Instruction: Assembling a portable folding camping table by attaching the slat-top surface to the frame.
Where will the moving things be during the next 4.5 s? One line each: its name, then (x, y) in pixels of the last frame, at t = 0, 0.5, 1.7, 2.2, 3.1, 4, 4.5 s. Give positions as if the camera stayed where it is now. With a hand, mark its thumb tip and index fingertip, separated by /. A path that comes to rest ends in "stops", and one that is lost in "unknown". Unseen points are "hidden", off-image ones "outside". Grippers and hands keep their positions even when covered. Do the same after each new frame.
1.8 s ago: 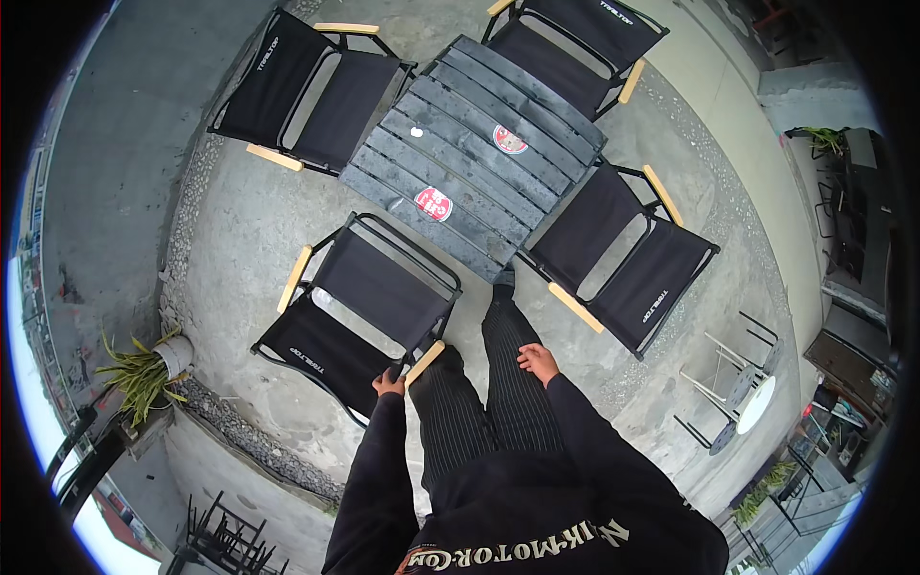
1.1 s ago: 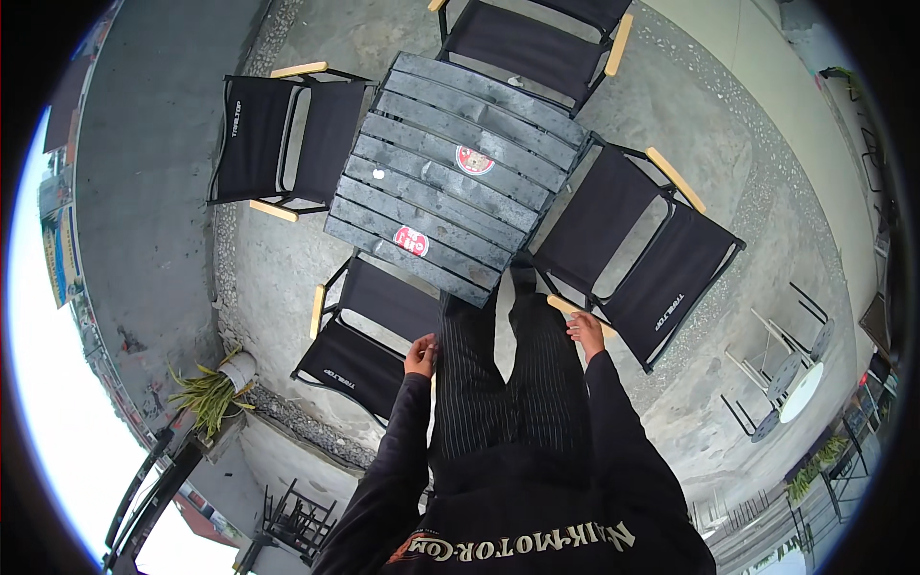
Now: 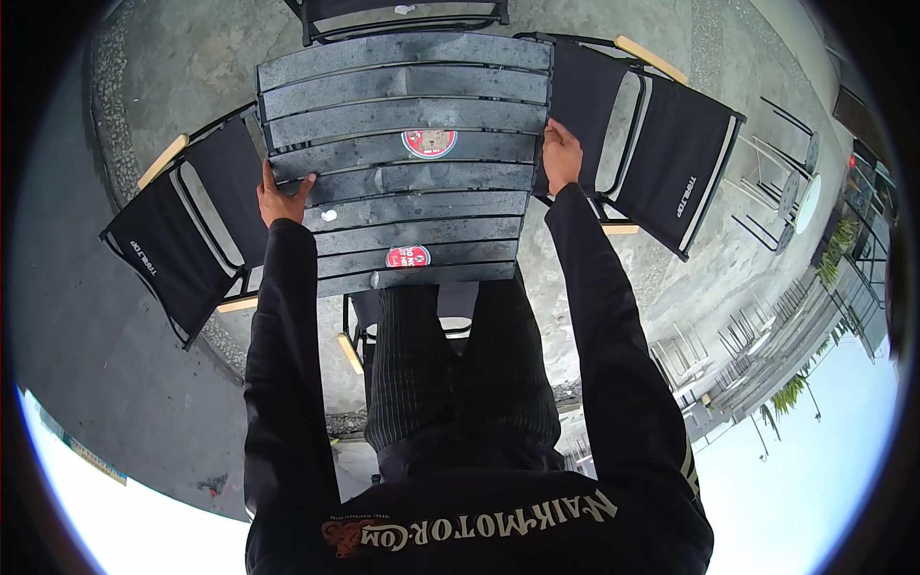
black slatted folding camping table: (408, 161) (416, 157) (418, 153) (422, 160) (366, 168) (379, 162) (378, 166)
left hand: (314, 177)/(264, 162) (307, 176)/(272, 156) (268, 140)/(261, 136) (289, 139)/(269, 129) (193, 159)/(233, 138) (205, 141)/(217, 136) (197, 146)/(215, 146)
right hand: (548, 127)/(549, 123) (543, 131)/(552, 118) (537, 96)/(542, 94) (609, 94)/(568, 96) (616, 108)/(571, 87) (586, 72)/(556, 67) (586, 75)/(536, 59)

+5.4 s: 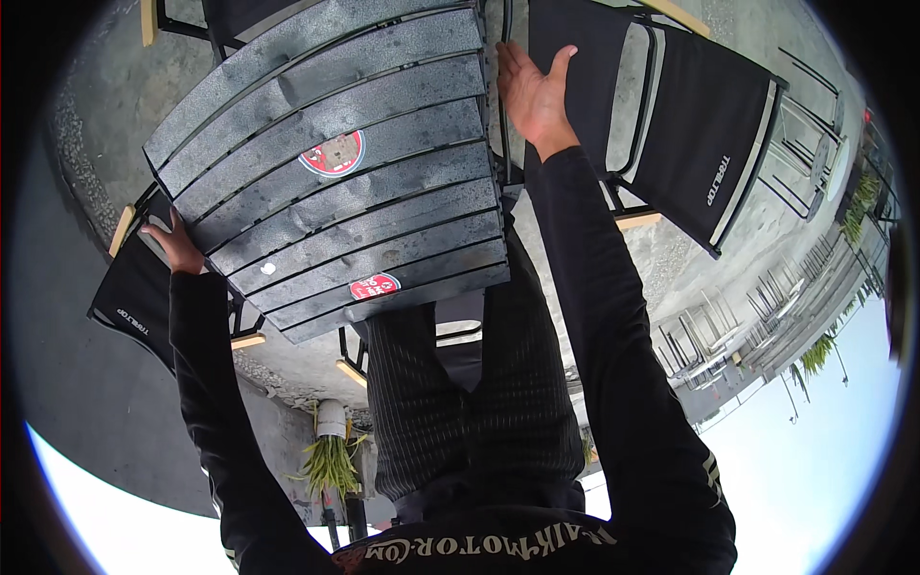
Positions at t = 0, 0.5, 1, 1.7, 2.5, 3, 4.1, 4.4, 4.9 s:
black slatted folding camping table: (333, 178) (318, 179) (302, 182) (339, 172) (264, 207) (272, 209) (285, 205) stops
left hand: (132, 233)/(160, 211) (156, 207)/(152, 205) (169, 195)/(156, 201) (193, 209)/(188, 197) (195, 202)/(195, 185) (192, 208)/(198, 190) stops
right hand: (566, 47)/(493, 44) (519, 52)/(502, 73) (616, 35)/outside (509, 3)/(500, 12) (219, 196)/(193, 179) (217, 194)/(195, 173) (221, 201)/(195, 177) (211, 192)/(195, 178) (202, 195)/(187, 179)

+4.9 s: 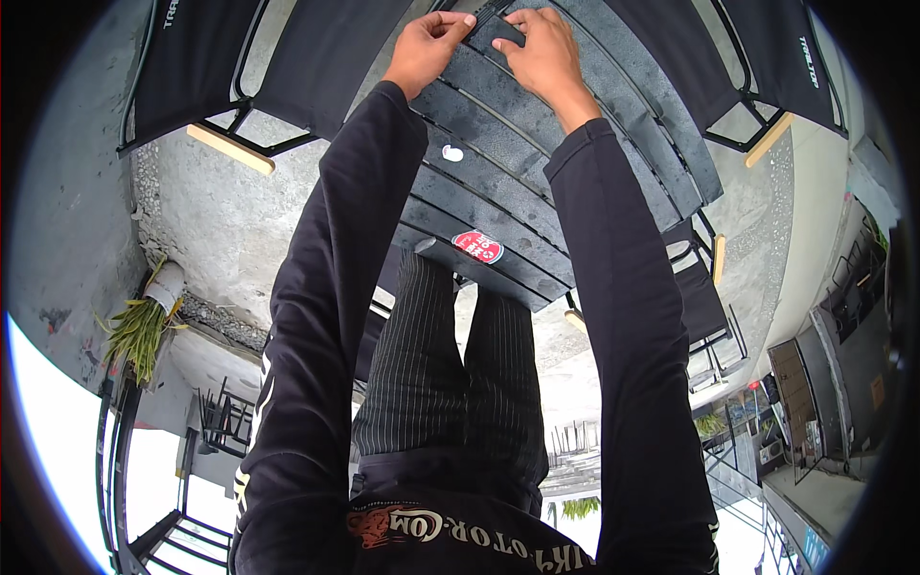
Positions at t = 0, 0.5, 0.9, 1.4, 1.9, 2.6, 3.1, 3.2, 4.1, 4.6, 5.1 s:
left hand: (475, 21)/(474, 23) (474, 23)/(476, 21) (470, 24)/(475, 20) (478, 35)/(477, 18) (491, 46)/(485, 13) (481, 16)/(477, 21) (483, 23)/(486, 19) (481, 22)/(484, 17) (482, 26)/(494, 22) (477, 24)/(484, 18) (474, 16)/(477, 14)
right hand: (503, 42)/(518, 20) (496, 43)/(507, 23) (496, 40)/(506, 21) (497, 37)/(506, 18) (500, 37)/(513, 18) (499, 39)/(523, 23) (501, 34)/(532, 19) (500, 36)/(529, 20) (499, 30)/(506, 29) (515, 21)/(515, 22) (492, 42)/(498, 30)

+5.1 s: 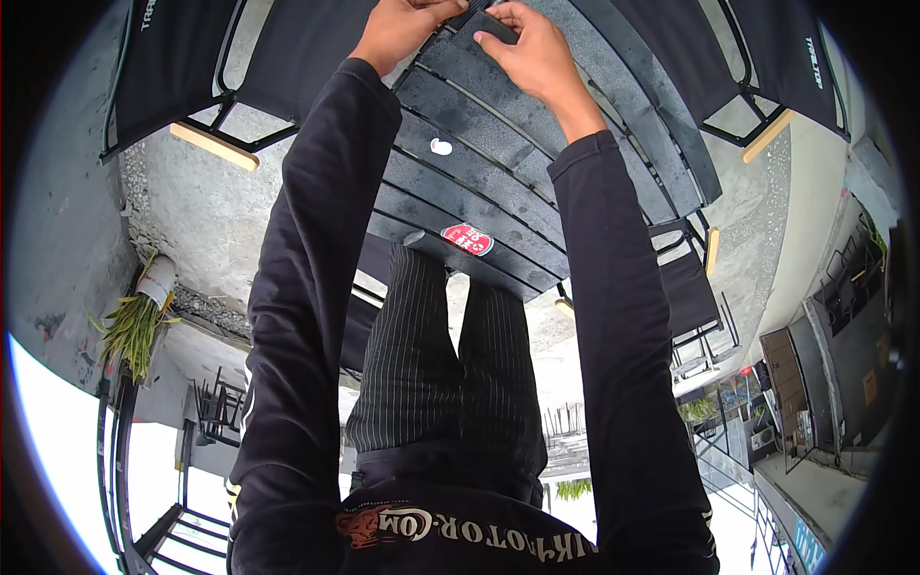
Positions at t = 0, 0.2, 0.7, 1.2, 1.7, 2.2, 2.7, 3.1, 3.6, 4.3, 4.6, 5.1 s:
black slatted folding camping table: (528, 147) (527, 143) (516, 155) (515, 157) (518, 158) (521, 156) (521, 157) (537, 154) (540, 152) (522, 129) (527, 141) (547, 144)
left hand: (462, 3)/(465, 1) (462, 3)/(463, 2) (458, 25)/(464, 12) (460, 38)/(466, 19) (462, 38)/(468, 15) (469, 54)/(466, 18) (469, 54)/(462, 19) (472, 22)/(463, 5) (372, 41)/(383, 52) (346, 311)/(341, 301) (332, 289)/(328, 276) (369, 141)/(370, 122)
right hand: (480, 30)/(488, 18) (481, 33)/(492, 17) (480, 59)/(496, 45) (482, 62)/(497, 47) (483, 50)/(499, 33) (478, 30)/(494, 20) (471, 30)/(486, 23) (473, 23)/outside (541, 287)/(546, 279) (538, 256)/(529, 255) (572, 268)/(569, 266) (565, 275)/(554, 263)

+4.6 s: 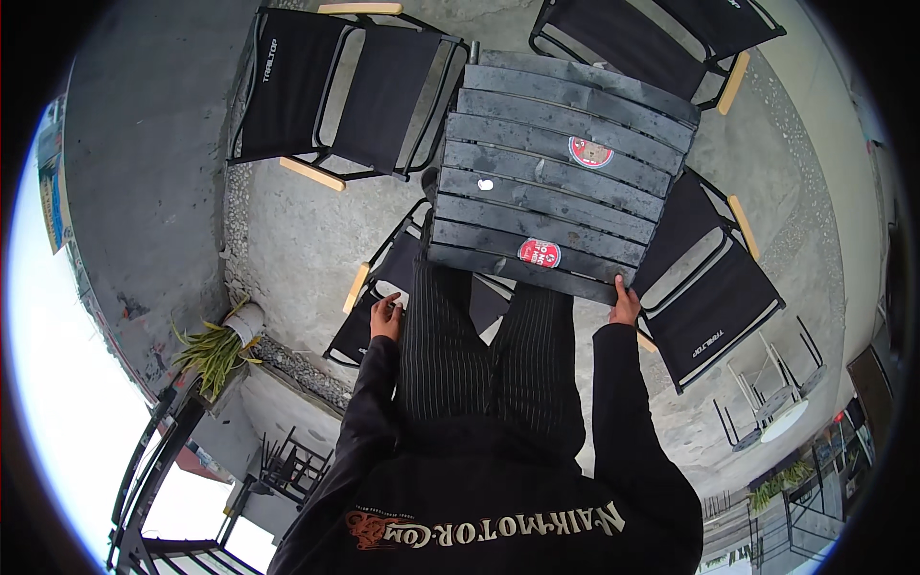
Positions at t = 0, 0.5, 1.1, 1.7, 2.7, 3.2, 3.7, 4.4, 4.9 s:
black slatted folding camping table: (561, 170) (581, 173) (556, 166) (560, 154) (552, 155) (536, 168) (516, 169) (519, 175) (523, 166)
left hand: (404, 303)/(401, 293) (431, 168)/(432, 158) (472, 90)/(459, 78) (444, 141)/(435, 135) (454, 172)/(437, 153) (428, 166)/(432, 144) (432, 156)/(449, 145) (453, 148)/(462, 142) (453, 150)/(453, 128)
right hand: (623, 278)/(623, 282) (619, 286)/(610, 285) (611, 287)/(606, 287) (688, 213)/(686, 221) (726, 176)/(724, 179) (740, 180)/(743, 180) (537, 222)/(541, 195) (472, 174)/(471, 157) (471, 157)/(470, 140)

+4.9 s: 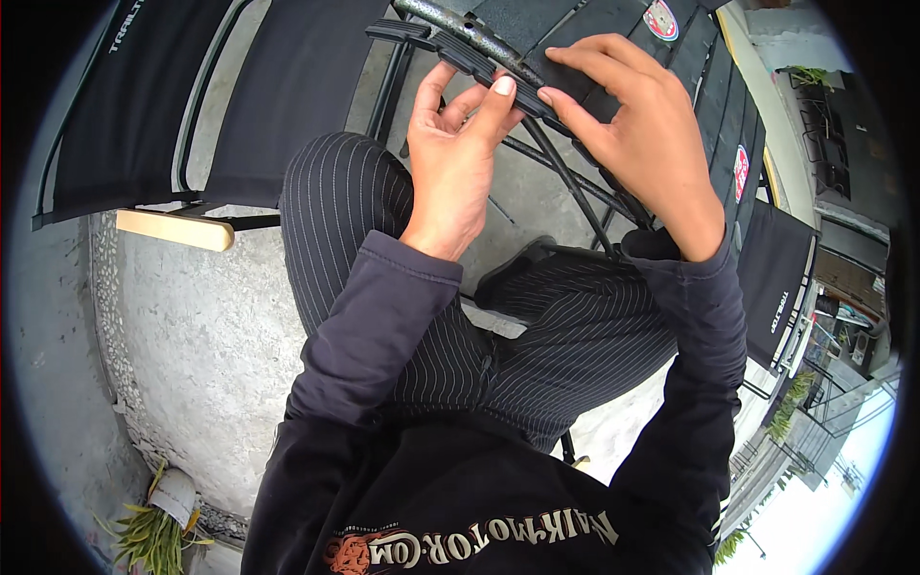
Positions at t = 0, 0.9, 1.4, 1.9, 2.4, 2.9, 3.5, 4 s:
black slatted folding camping table: (690, 101) (689, 82) (694, 82) (701, 90) (703, 120) (706, 123) (698, 106) (692, 99)
left hand: (510, 84)/(473, 61) (535, 87)/(472, 59) (540, 84)/(471, 58) (542, 76)/(476, 38) (562, 81)/(514, 48) (556, 80)/(493, 42) (559, 99)/(532, 68) (570, 109)/(527, 59)
right hand: (559, 94)/(558, 52) (568, 74)/(565, 47) (569, 84)/(570, 67) (567, 107)/(568, 69) (574, 131)/(627, 30) (580, 116)/(595, 57) (592, 102)/(595, 80) (596, 102)/(596, 80)

